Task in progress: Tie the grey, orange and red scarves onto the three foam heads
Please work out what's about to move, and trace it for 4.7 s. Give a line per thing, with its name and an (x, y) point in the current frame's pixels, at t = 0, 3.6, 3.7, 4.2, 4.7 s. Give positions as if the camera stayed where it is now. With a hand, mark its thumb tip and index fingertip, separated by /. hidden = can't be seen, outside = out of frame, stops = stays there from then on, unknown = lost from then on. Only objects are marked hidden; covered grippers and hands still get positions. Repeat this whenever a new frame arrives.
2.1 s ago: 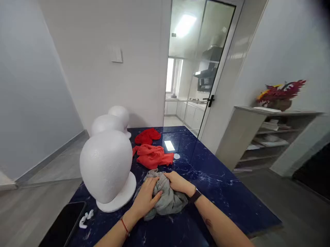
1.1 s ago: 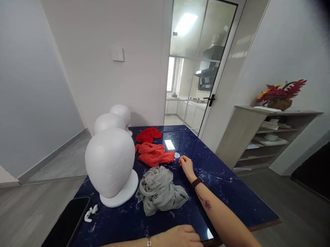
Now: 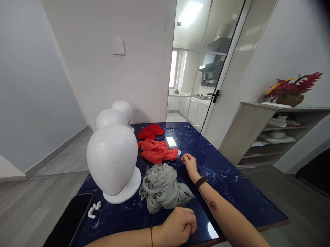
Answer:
left hand: (186, 227)/(191, 236) outside outside (207, 221)/(197, 224) (196, 207)/(189, 224)

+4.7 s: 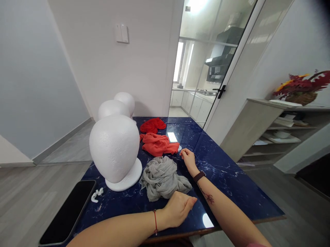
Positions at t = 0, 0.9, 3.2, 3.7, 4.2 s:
grey scarf: (163, 178) (161, 180) hidden (212, 179) (204, 181)
white foam head: (115, 152) (115, 152) (166, 150) (161, 148) (160, 147)
left hand: (194, 197)/(186, 212) (186, 219)/(188, 223) (167, 172)/(153, 158) (164, 168)/(149, 156) (165, 184)/(159, 176)
right hand: (183, 152)/(181, 155) (162, 178)/(159, 163) unknown

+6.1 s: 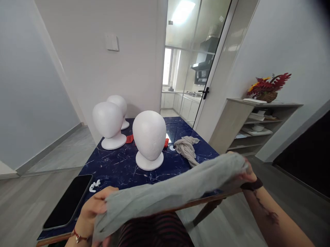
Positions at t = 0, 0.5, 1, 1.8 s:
grey scarf: (177, 164) (184, 129) (172, 108) (167, 164)

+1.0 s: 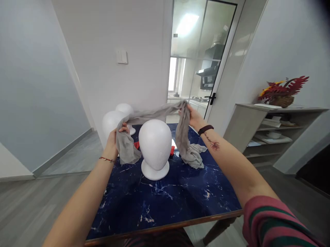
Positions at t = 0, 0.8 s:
grey scarf: (178, 117) (173, 174)
left hand: (123, 128)/(123, 124) (153, 175)/(160, 171)
right hand: (187, 106)/(185, 107) (165, 179)/(163, 176)

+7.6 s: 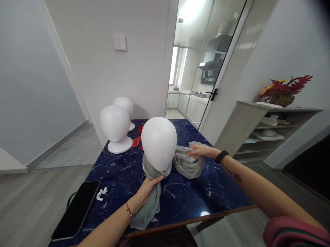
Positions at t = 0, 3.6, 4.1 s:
grey scarf: (170, 168) (172, 192) (183, 172)
left hand: (163, 176)/(160, 166) (154, 174)/(158, 177) (154, 171)/(160, 172)

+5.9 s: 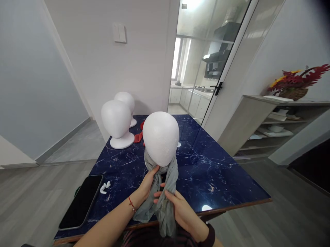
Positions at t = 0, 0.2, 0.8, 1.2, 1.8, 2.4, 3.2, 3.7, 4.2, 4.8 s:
grey scarf: (165, 185) (165, 185) (164, 185) (165, 185) (165, 186) (168, 188) (159, 193) (159, 184) (159, 183) (163, 180)
right hand: (167, 189)/(161, 185) (162, 192)/(158, 188) (161, 192)/(157, 192) (161, 194)/(157, 192) (164, 193)/(157, 195) (171, 185)/(163, 189) (162, 189)/(160, 189) (157, 195)/(157, 182) (162, 196)/(159, 175) (159, 194)/(158, 181)

